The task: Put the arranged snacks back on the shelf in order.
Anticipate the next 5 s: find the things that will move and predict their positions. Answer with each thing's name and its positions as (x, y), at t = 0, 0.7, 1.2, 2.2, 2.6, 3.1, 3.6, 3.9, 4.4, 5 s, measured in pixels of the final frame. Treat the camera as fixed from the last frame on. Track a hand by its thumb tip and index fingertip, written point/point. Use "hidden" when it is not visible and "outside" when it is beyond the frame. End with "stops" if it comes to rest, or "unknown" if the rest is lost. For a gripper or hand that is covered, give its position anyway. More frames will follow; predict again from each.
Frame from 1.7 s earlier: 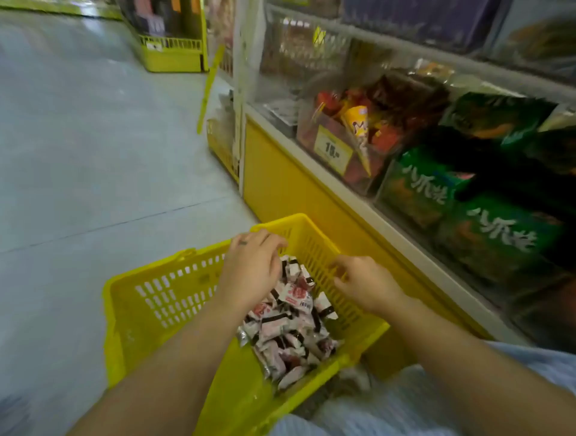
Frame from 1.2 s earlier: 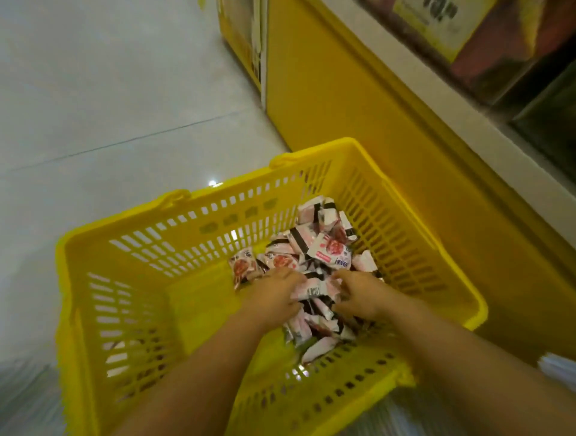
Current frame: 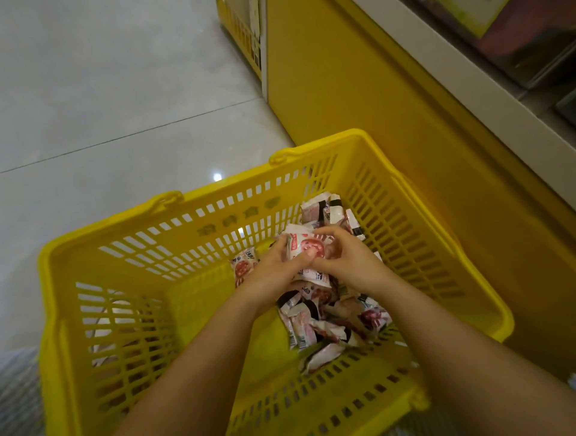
bunch of pink-and-white snack packets: (301, 250) (275, 260) (259, 253) (226, 282) (213, 292) (241, 276) (263, 264) (267, 266) (268, 257) (271, 262)
bunch of pink-and-white snack packets: hidden hidden hidden (279, 277) (275, 280) (282, 278) (300, 255) (298, 261) (304, 248) (340, 242)
left hand: (314, 248)/(303, 235) (277, 258)/(262, 245) (269, 249)/(251, 241) (236, 278)/(214, 268) (218, 283)/(201, 278) (243, 267)/(243, 265) (270, 261)/(257, 250) (274, 262)/(259, 251) (276, 250)/(267, 243) (277, 258)/(269, 252)
right hand: (304, 256)/(311, 232) (320, 245)/(323, 245) (321, 269)/(323, 262) (278, 269)/(285, 265) (270, 279)/(285, 273) (272, 279)/(284, 247) (292, 254)/(301, 233) (286, 260)/(292, 244) (291, 247)/(295, 243) (329, 252)/(341, 245)

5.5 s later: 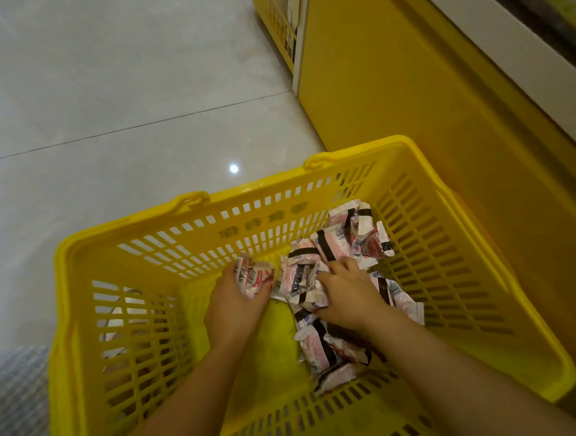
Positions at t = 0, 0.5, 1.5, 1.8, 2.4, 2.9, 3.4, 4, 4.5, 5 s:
bunch of pink-and-white snack packets: (315, 288) (297, 278) hidden hidden hidden hidden hidden hidden hidden hidden
left hand: (267, 276)/(239, 261) (269, 295)/(237, 260) unknown
right hand: (309, 309)/(314, 274) (286, 289)/(296, 252) unknown

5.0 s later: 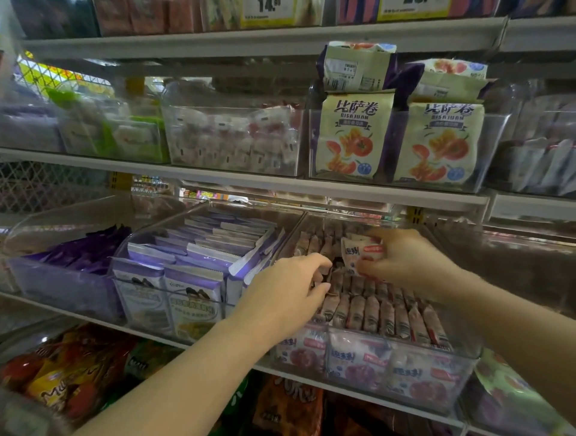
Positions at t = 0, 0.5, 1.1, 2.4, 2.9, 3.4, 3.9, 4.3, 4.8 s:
bunch of pink-and-white snack packets: (360, 255) (338, 268) (327, 266) hidden hidden hidden hidden hidden hidden
left hand: (330, 278)/(335, 253) (296, 279)/(307, 272) (291, 285)/(301, 279) outside outside outside outside outside outside
right hand: (355, 262)/(358, 242) (329, 286)/(330, 249) (327, 277)/(329, 237) outside outside outside outside outside outside

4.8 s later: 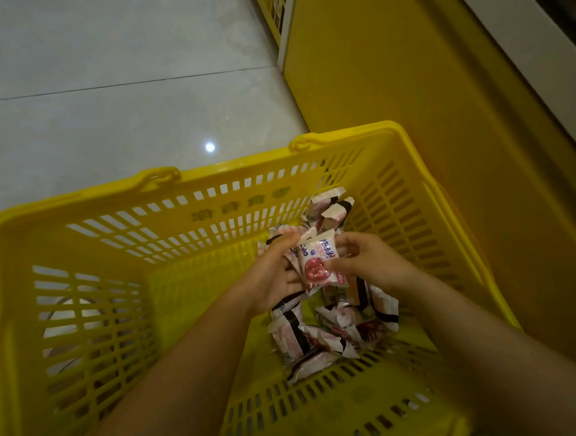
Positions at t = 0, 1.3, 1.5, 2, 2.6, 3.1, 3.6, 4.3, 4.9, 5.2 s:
bunch of pink-and-white snack packets: (297, 261) (286, 268) (297, 273) (287, 265) (261, 259) (260, 261) (258, 263) (260, 266) stops
bunch of pink-and-white snack packets: hidden (327, 227) (327, 227) (322, 217) (317, 220) (315, 223) (309, 225) (324, 223) (312, 248) (320, 229)
left hand: (306, 240)/(308, 238) (290, 260)/(287, 246) (293, 243)/(298, 246) (291, 252)/(284, 247) (266, 244)/(260, 244) (266, 247)/(257, 242) (265, 250)/(257, 244) (269, 253)/(257, 243) stops
right hand: (322, 266)/(321, 251) (324, 251)/(315, 241) (302, 257)/(293, 251) (316, 211)/(317, 184) (319, 220)/(319, 211) (302, 234)/(334, 216) (307, 244)/(313, 237) (329, 237)/(331, 229) (309, 272)/(305, 230) (324, 233)/(317, 218)

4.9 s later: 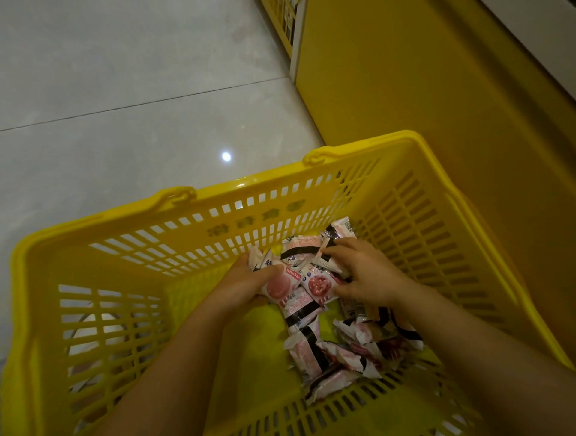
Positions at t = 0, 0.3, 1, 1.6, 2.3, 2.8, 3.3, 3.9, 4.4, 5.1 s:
bunch of pink-and-white snack packets: (275, 280) (275, 280) (275, 282) (351, 223) hidden hidden hidden hidden hidden hidden
bunch of pink-and-white snack packets: (328, 260) (335, 240) (324, 281) (471, 239) hidden hidden hidden hidden hidden hidden
left hand: (284, 265)/(273, 256) (285, 266)/(273, 255) (285, 268)/(274, 256) (359, 204)/(346, 192) unknown
right hand: (325, 285)/(320, 241) (340, 245)/(332, 229) (317, 297)/(320, 247) (430, 253)/(424, 222) unknown

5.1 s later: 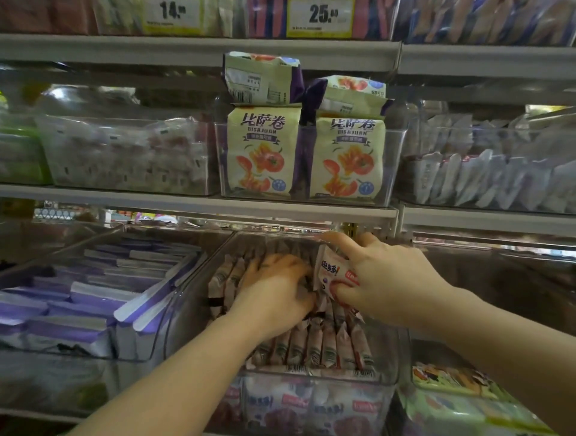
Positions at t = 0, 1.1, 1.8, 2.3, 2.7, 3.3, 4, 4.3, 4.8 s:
bunch of pink-and-white snack packets: (306, 286) (335, 297) (344, 294) (310, 288) (311, 288) (301, 289) hidden hidden hidden
pink-and-white snack packet: (335, 274) (355, 287) (363, 288) (347, 290) (331, 290) (327, 288) hidden hidden hidden
left hand: (315, 289)/(316, 268) (349, 324)/(346, 270) (363, 307)/(362, 269) (306, 313)/(306, 260) (305, 295)/(315, 261) (293, 302)/(301, 265) outside outside unknown
right hand: (324, 276)/(319, 226) (357, 294)/(347, 274) (361, 270)/(347, 271) (337, 282)/(330, 273) (320, 300)/(316, 285) (318, 298)/(308, 276) outside outside unknown

